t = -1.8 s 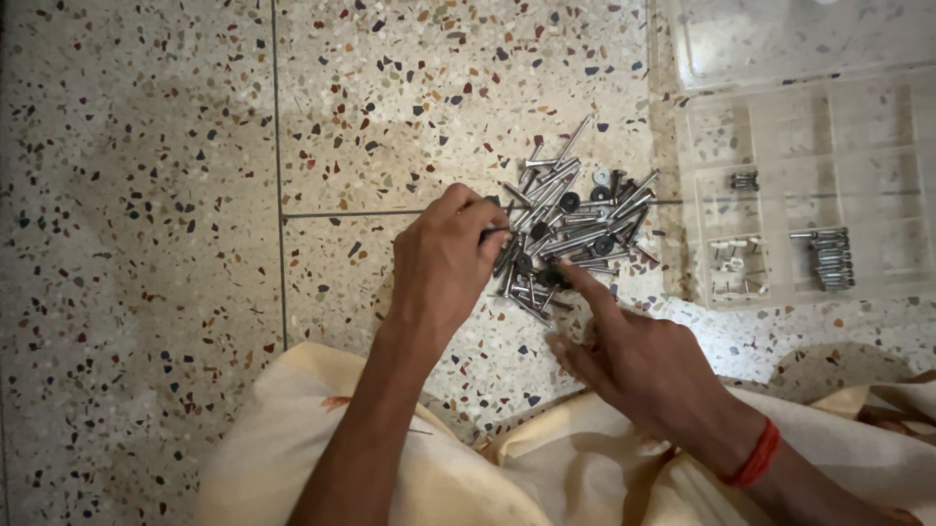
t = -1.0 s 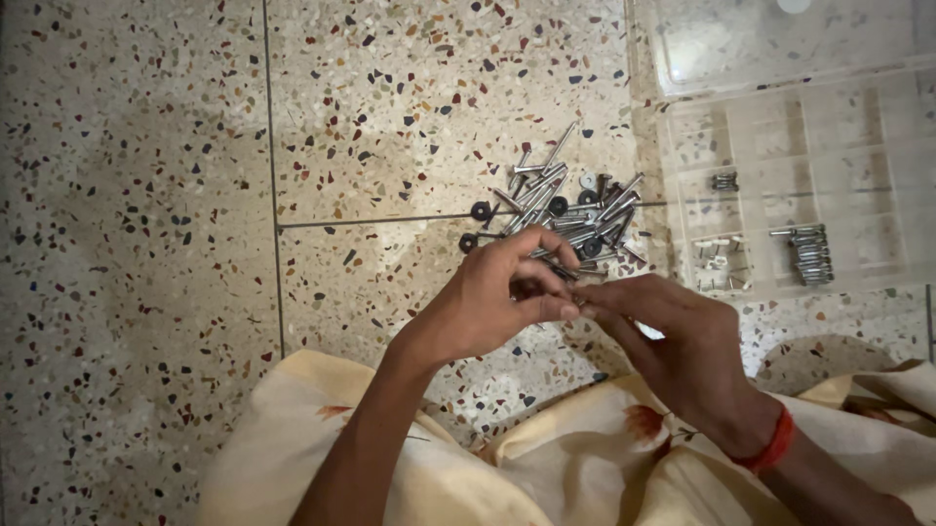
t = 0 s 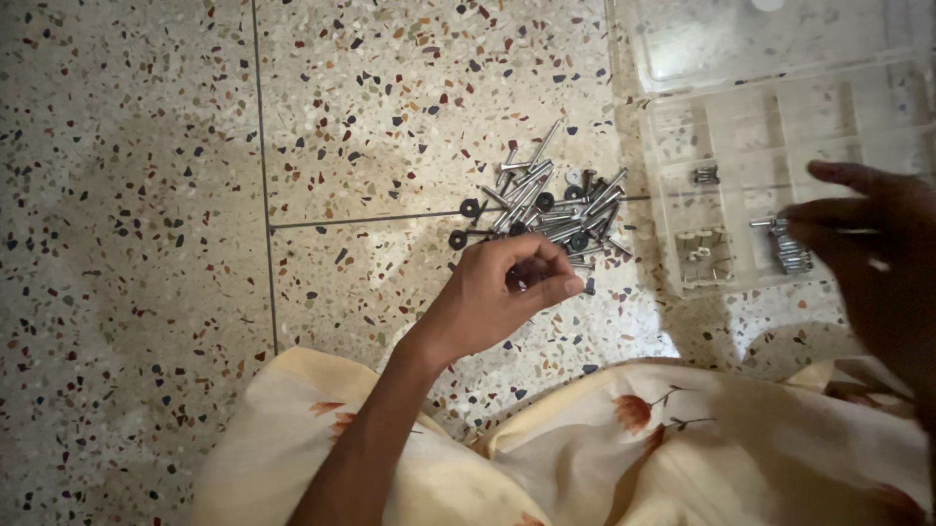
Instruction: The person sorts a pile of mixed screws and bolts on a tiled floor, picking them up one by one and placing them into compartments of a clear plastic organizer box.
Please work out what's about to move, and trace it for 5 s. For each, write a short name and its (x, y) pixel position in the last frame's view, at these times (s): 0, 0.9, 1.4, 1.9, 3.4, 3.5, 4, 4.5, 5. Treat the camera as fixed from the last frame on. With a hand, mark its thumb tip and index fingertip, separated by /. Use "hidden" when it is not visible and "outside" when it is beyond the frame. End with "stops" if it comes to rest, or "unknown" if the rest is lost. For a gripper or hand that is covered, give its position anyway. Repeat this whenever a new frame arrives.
left hand: (580, 286)/(567, 282) (568, 275)/(558, 271) (557, 265)/(548, 262) (555, 267)/(546, 264) (475, 216)/(473, 211) (470, 214)/(468, 205) (470, 212)/(470, 203) (462, 212)/(463, 200) (520, 242)/(500, 260)
right hand: (801, 219)/(812, 170) (774, 227)/(787, 202) (786, 235)/(792, 221) (783, 243)/(771, 229) (570, 340)/(576, 268) (562, 343)/(564, 270) (556, 339)/(545, 260) (560, 337)/(571, 240) (558, 338)/(563, 255)

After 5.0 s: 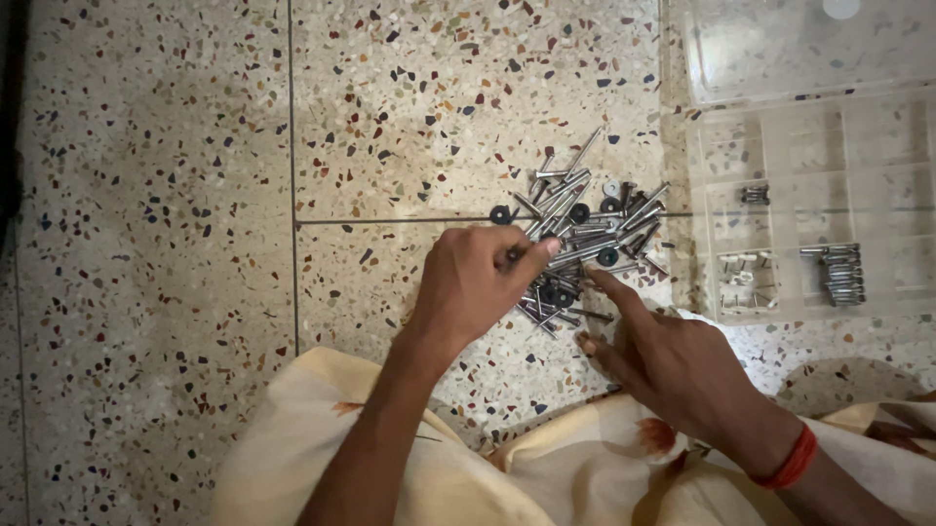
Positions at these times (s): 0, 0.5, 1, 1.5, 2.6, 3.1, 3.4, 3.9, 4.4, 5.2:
clear plastic organizer box: (828, 149) (828, 149) (828, 149) (828, 149) (826, 150) (819, 157) (805, 169) (793, 176) stops
short dark flat-head screw: hidden hidden hidden hidden hidden hidden hidden (550, 309) (587, 318) (605, 324)
left hand: (552, 252)/(529, 267) (522, 329)/(518, 297) (512, 315)/(530, 299) (518, 319)/(529, 306) (501, 315)/(528, 288) (513, 314)/(514, 296) (515, 319)/(509, 302) (538, 326)/(540, 308) (571, 337)/(576, 314) (599, 340)/(603, 311)
right hand: (585, 351)/(594, 266) (587, 352)/(587, 265) (586, 356)/(584, 269) (628, 324)/(617, 287) (713, 261)/(723, 227) (699, 275)/(708, 239) (684, 288)/(688, 259) (672, 298)/(671, 281) (615, 349)/(619, 313) (628, 337)/(624, 317)

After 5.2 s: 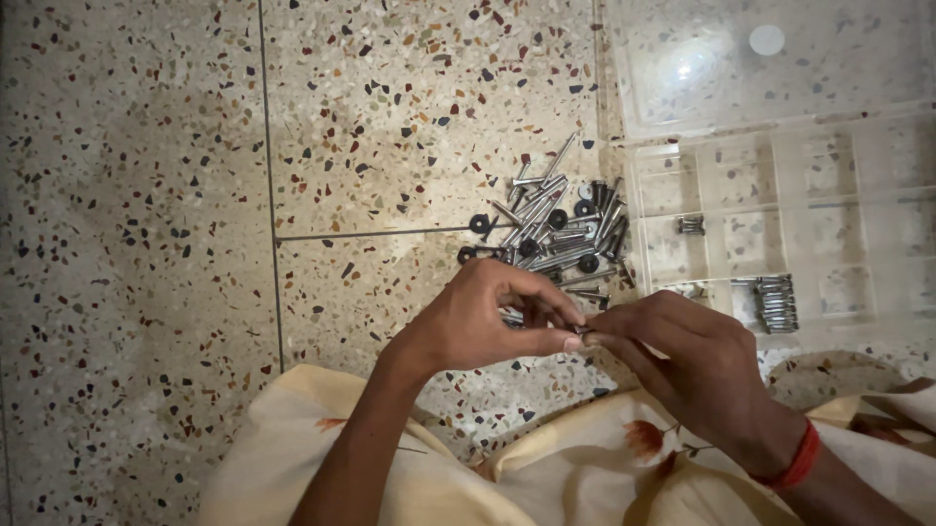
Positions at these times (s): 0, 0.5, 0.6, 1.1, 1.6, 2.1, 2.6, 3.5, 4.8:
short dark flat-head screw: (582, 330) (773, 201) (777, 211) (729, 233) (742, 212) (619, 307) (598, 323) hidden (598, 323)
small silver screw: hidden hidden hidden hidden hidden hidden (489, 304) (576, 330) (736, 219)
left hand: (575, 347)/(580, 318) (554, 311)/(562, 292) (553, 311)/(559, 291) (541, 295)/(542, 276) (511, 276)/(512, 259) (512, 292)/(502, 283) (498, 335)/(501, 306) (565, 347)/(574, 321) (566, 296)/(567, 274)
right hand: (605, 342)/(600, 323) (781, 209)/(784, 203) (787, 215)/(792, 209) (738, 246)/(742, 230) (747, 218)/(760, 204) (646, 330)/(645, 310) (617, 347)/(611, 326) (610, 369)/(598, 338) (744, 229)/(754, 215)

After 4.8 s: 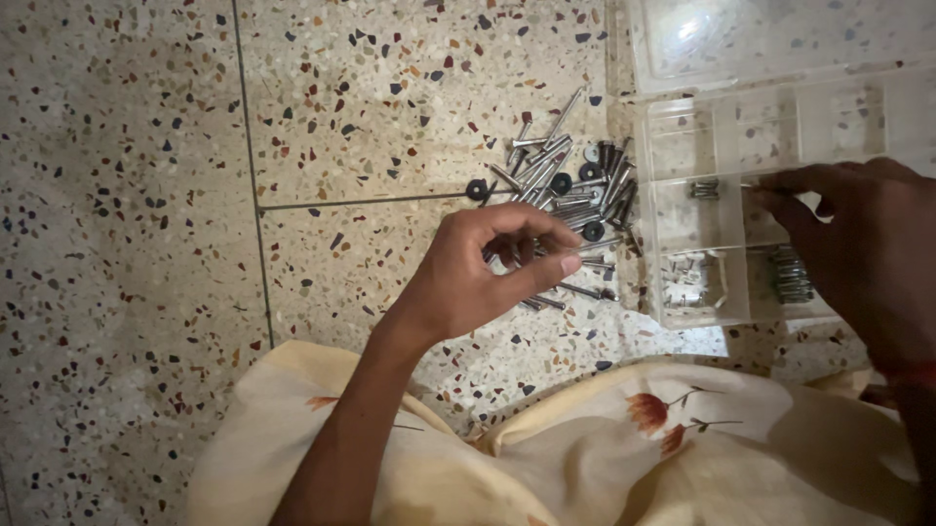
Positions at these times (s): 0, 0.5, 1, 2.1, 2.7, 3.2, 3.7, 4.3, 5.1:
silver bolt with wide head: hidden hidden hidden (501, 289) (532, 282) (569, 311) (589, 309) (606, 305) (764, 200)
left hand: (570, 269)/(571, 246) (568, 269)/(569, 246) (544, 232)/(547, 223) (497, 295)/(472, 283) (533, 306)/(529, 303) (570, 330)/(578, 310) (583, 333)/(580, 310) (595, 303)/(585, 319) (555, 249)/(559, 282)
right hand: (761, 196)/(772, 181) (763, 195)/(773, 182) (653, 305)/(647, 284) (614, 364)/(590, 334) (606, 361)/(588, 330) (604, 344)/(605, 316) (618, 327)/(617, 295) (624, 318)/(623, 295) (782, 214)/(789, 199)

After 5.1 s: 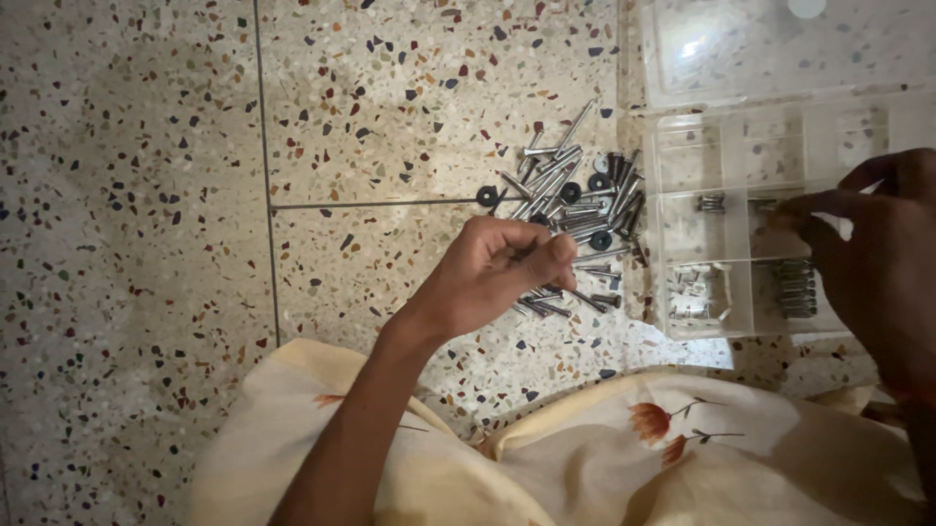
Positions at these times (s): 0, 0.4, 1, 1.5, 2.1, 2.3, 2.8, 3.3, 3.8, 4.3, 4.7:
silver bolt with wide head: (775, 209) (778, 204) (774, 202) (777, 197) (780, 198) (785, 196) stops
left hand: (566, 252)/(568, 285) (574, 259)/(569, 289) (577, 259)/(570, 287) (576, 259)/(573, 280) (576, 255)/(571, 277) (576, 253)/(571, 278) (516, 203)/(512, 202) (519, 255)/(529, 248) (556, 254)/(562, 208) (543, 235)/(545, 216) (555, 254)/(554, 232)
right hand: (792, 224)/(799, 209) (798, 214)/(809, 206) (784, 214)/(809, 212) (782, 214)/(807, 211) (780, 211)/(809, 211) (782, 214)/(811, 215) (682, 294)/(701, 289) (553, 366)/(551, 274) (550, 369)/(545, 290) (554, 371)/(549, 295) (552, 374)/(543, 304)

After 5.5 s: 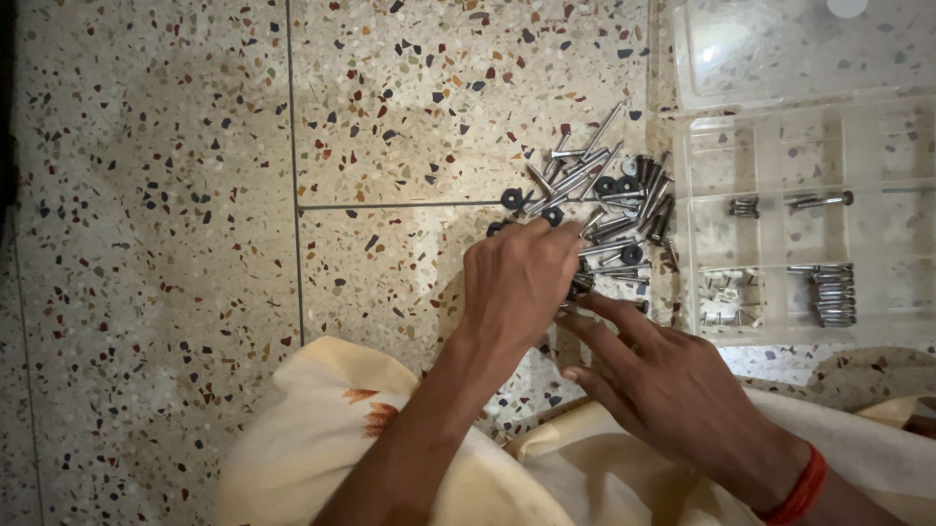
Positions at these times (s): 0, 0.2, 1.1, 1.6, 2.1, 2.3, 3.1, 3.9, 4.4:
thin silver screw: hidden hidden (557, 252) (617, 284) (645, 300) (654, 287) (632, 302) (785, 228) (783, 212)
left hand: (573, 245)/(573, 223) (564, 256)/(558, 244) (577, 266)/(565, 265) (614, 304)/(622, 300) (631, 318)/(644, 290) (634, 306)/(640, 285) (617, 323)/(598, 308) (621, 289)/(616, 286) (630, 298)/(620, 299)
right hand: (569, 379)/(566, 318) (570, 382)/(561, 320) (601, 359)/(591, 316) (640, 307)/(644, 279) (667, 311)/(677, 283) (672, 302)/(676, 273) (666, 321)/(655, 292) (805, 237)/(805, 223) (795, 224)/(798, 207)

